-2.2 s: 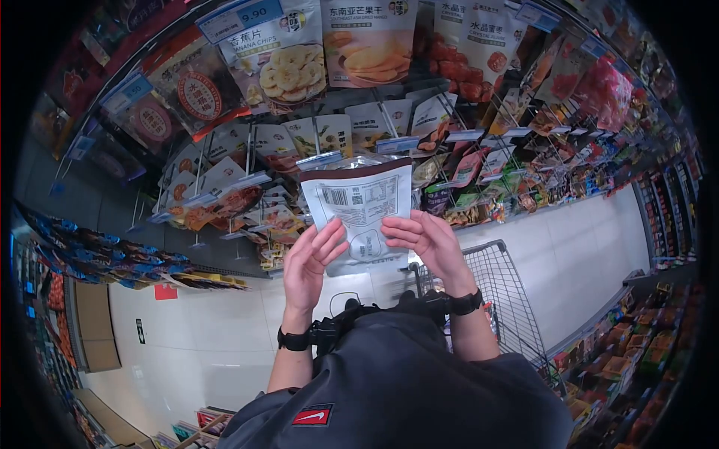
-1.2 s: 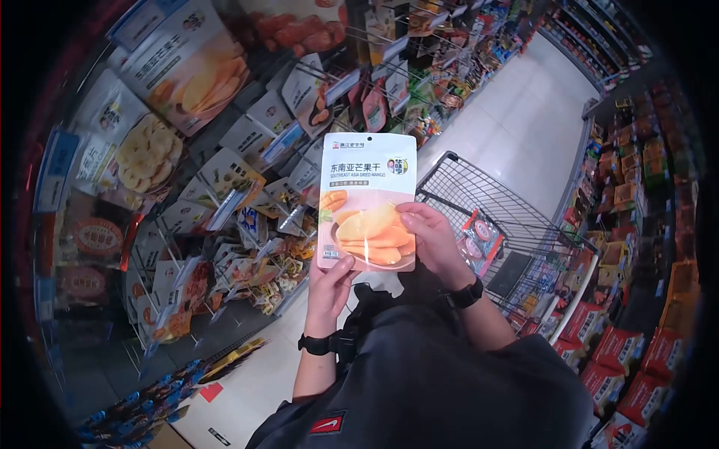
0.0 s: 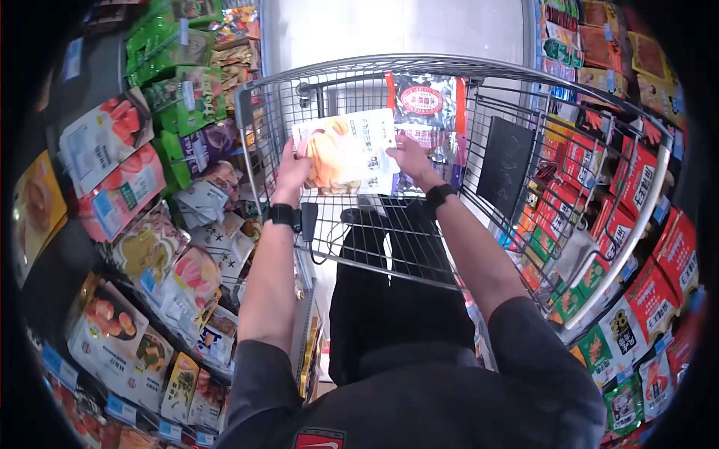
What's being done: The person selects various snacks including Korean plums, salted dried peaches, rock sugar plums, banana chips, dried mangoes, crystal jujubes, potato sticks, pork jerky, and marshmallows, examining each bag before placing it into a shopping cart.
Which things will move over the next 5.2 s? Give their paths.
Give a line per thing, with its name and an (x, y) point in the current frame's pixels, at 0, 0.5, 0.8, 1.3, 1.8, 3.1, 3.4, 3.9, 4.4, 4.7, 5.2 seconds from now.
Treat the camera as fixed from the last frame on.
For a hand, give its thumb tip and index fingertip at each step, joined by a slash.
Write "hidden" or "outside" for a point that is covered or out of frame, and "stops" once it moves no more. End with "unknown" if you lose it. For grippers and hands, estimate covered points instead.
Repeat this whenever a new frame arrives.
dried mango bag: (345, 152) (352, 104) (242, 56) stops
wire shopping cart: (449, 174) (449, 174) (449, 174) (449, 174) (422, 171) (500, 34) outside hidden hidden hidden hidden
left hand: (309, 161)/(297, 137) (317, 138)/(309, 127) (318, 152)/(311, 138) (273, 315)/(268, 294) (248, 410)/(238, 400) (237, 445)/(217, 423) outside/(194, 432) outside outside outside unknown
right hand: (387, 153)/(384, 144) (379, 148)/(380, 139) (383, 154)/(385, 146) (321, 261)/(327, 240) (347, 284)/(350, 251) (472, 132)/(478, 121) (468, 106)/(478, 94) (115, 284)/(112, 257) unknown

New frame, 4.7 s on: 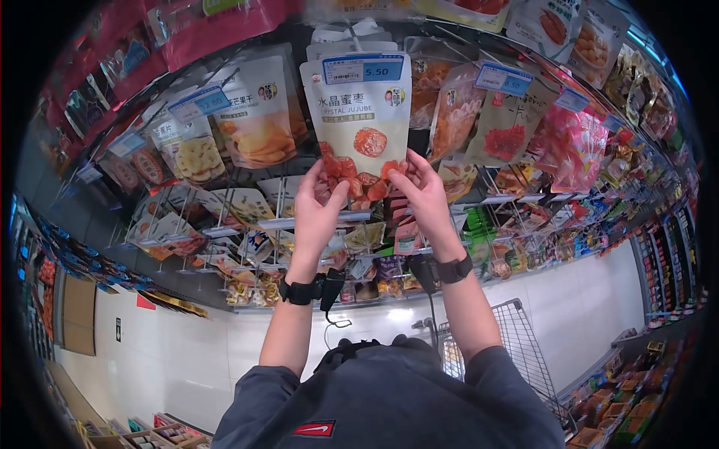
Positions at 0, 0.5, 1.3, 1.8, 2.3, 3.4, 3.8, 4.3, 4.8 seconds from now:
crystal jujube bag: (359, 129) (365, 154) (363, 205) (375, 206) (342, 216) (343, 212) (322, 236) (343, 232) (363, 260)
left hand: (346, 186)/(322, 157) (351, 218)/(325, 186) (363, 276)/(329, 237) (373, 282)/(345, 244) (368, 287)/(354, 249) (370, 283)/(327, 242) (308, 277)/(329, 247) (323, 271)/(325, 251) (340, 271)/(336, 251)
right hand: (393, 173)/(402, 150) (409, 199)/(405, 180) (384, 268)/(383, 245) (418, 255)/(386, 251) (402, 268)/(402, 225) (373, 283)/(388, 235) (383, 283)/(378, 247) (392, 264)/(390, 236) (398, 261)/(395, 245)

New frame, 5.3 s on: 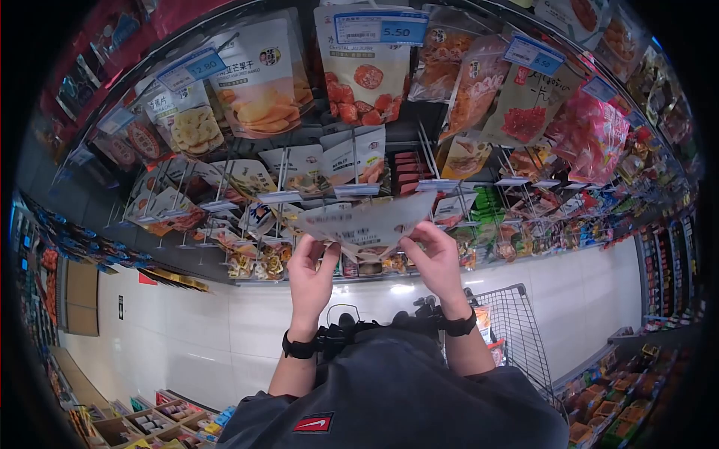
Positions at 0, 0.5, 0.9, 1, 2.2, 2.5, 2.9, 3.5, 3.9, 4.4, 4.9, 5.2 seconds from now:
crystal jujube bag: (365, 228) (358, 240) (363, 238) (355, 209) (587, 323) (593, 329) (566, 332) (537, 331) (551, 310) stops
wire shopping cart: (510, 339) (510, 339) (510, 339) (510, 339) (510, 339) (510, 339) (510, 339) (510, 339) (510, 339) (510, 339) (563, 339) (529, 358)
left hand: (337, 246)/(332, 229) (323, 249)/(326, 240) (300, 258)/(323, 222) (297, 253)/(318, 219) (507, 312)/(510, 299) (528, 305)/(523, 305) (519, 316)/(510, 304) (503, 308)/(500, 307) (498, 320)/(496, 318) (495, 325)/(493, 320) (471, 314)/(468, 305) (438, 314)/(437, 303)
right hand: (403, 245)/(399, 227) (413, 248)/(404, 224) (416, 263)/(407, 219) (408, 268)/(406, 219) (536, 322)/(532, 313) (539, 343)/(535, 336) (514, 350)/(510, 347) (497, 343)/(497, 342) (489, 342)/(484, 340) (468, 349)/(466, 343) (464, 359)/(466, 349) (461, 387)/(464, 377)

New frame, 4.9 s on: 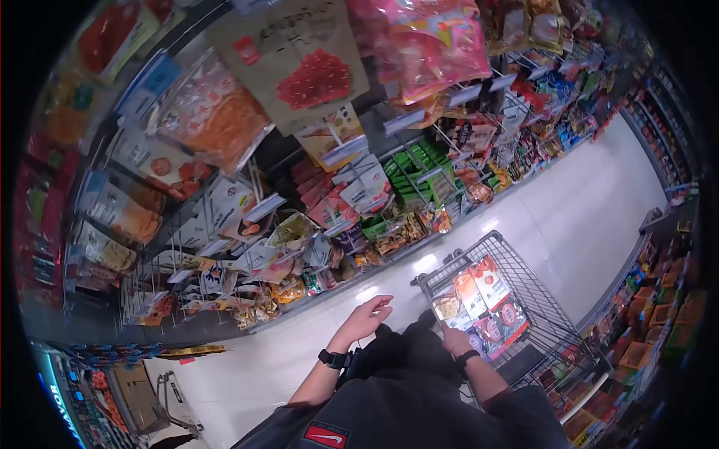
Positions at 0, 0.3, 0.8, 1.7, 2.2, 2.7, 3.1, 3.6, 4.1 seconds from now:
clear bag of orange potato sticks: (211, 114) (211, 114) (211, 114) (211, 114) (211, 114) (211, 114) (209, 123) (211, 153) (243, 199)
wire shopping cart: (508, 320) (506, 324) (507, 327) (551, 292) (546, 273) (478, 410) stops
left hand: (391, 310)/(391, 298) (345, 323)/(348, 310) (323, 325)/(327, 312) (419, 287)/(419, 274) (369, 270)/(368, 253) (217, 179)/(184, 175) (213, 182)/(205, 173) (203, 229)/(201, 209) (236, 273)/(235, 255)
right hand: (444, 342)/(444, 330) (455, 370)/(457, 358) (466, 357)/(466, 351) (524, 306)/(523, 303) (521, 296)/(522, 293) (305, 174)/(299, 164) (260, 148)/(271, 110) (257, 178)/(253, 156) (297, 244)/(290, 207)

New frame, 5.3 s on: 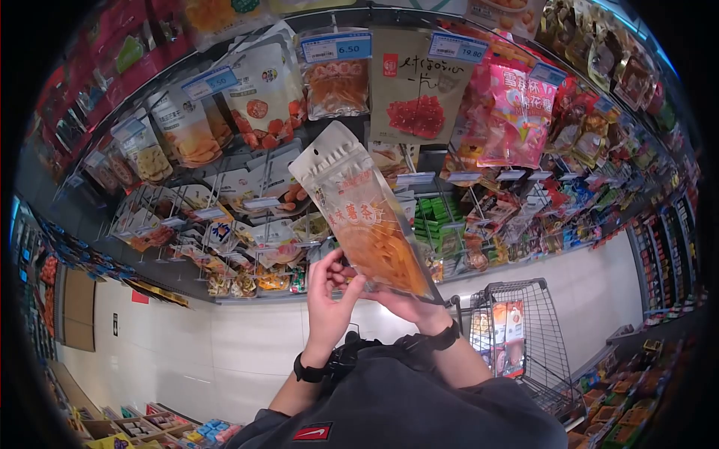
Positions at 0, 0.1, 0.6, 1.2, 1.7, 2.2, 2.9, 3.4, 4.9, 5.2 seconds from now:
clear bag of orange potato sticks: (366, 219) (367, 223) (338, 226) (353, 220) (366, 213) (319, 226) (355, 221) (370, 276) (357, 233) (368, 253)
left hand: (362, 280)/(343, 251) (360, 282)/(333, 250) (326, 282)/(333, 258) (333, 274)/(330, 252) (346, 278)/(324, 246) (342, 312)/(326, 249) (337, 260)/(332, 244) (328, 261)/(330, 247) (318, 265)/(325, 240) (307, 252)/(330, 244)
right hand: (407, 265)/(369, 247) (403, 269)/(372, 242) (395, 274)/(401, 230) (391, 274)/(384, 252) (394, 273)/(390, 246) (377, 303)/(366, 266) (397, 256)/(396, 231) (402, 255)/(401, 244) (418, 235)/(393, 233) (424, 241)/(399, 246)

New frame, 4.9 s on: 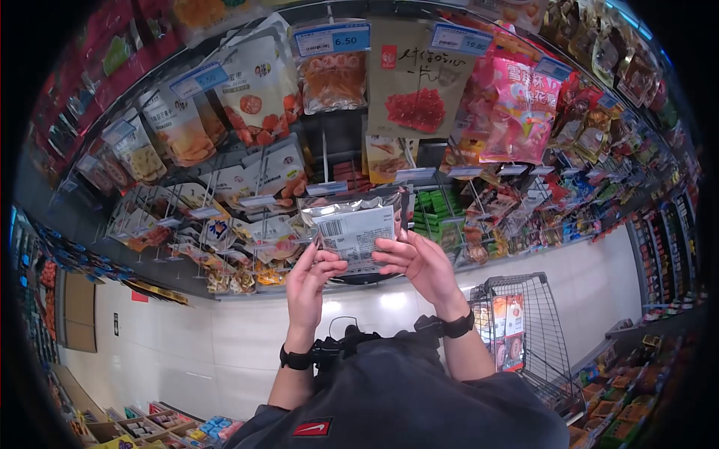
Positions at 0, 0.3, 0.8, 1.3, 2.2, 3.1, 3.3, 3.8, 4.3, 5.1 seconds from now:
clear bag of orange potato sticks: (356, 233) (369, 254) (419, 263) (501, 318) (523, 348) (485, 365) (495, 363) (493, 357) (493, 357) hidden
left hand: (316, 266)/(323, 241) (305, 254)/(328, 244) (386, 291)/(392, 270) (496, 299)/(500, 288) (533, 337)/(536, 327) (489, 353)/(486, 349) (502, 353)/(495, 351) (518, 312)/(518, 311) (433, 278)/(432, 276) (401, 183)/(392, 168)
right hand: (419, 235)/(393, 233) (425, 240)/(400, 245) (440, 293)/(439, 287) (535, 315)/(529, 307) (518, 365)/(516, 366) (484, 373)/(484, 378) (491, 371)/(487, 379) (500, 355)/(495, 358) (475, 293)/(472, 290) (438, 159)/(453, 131)

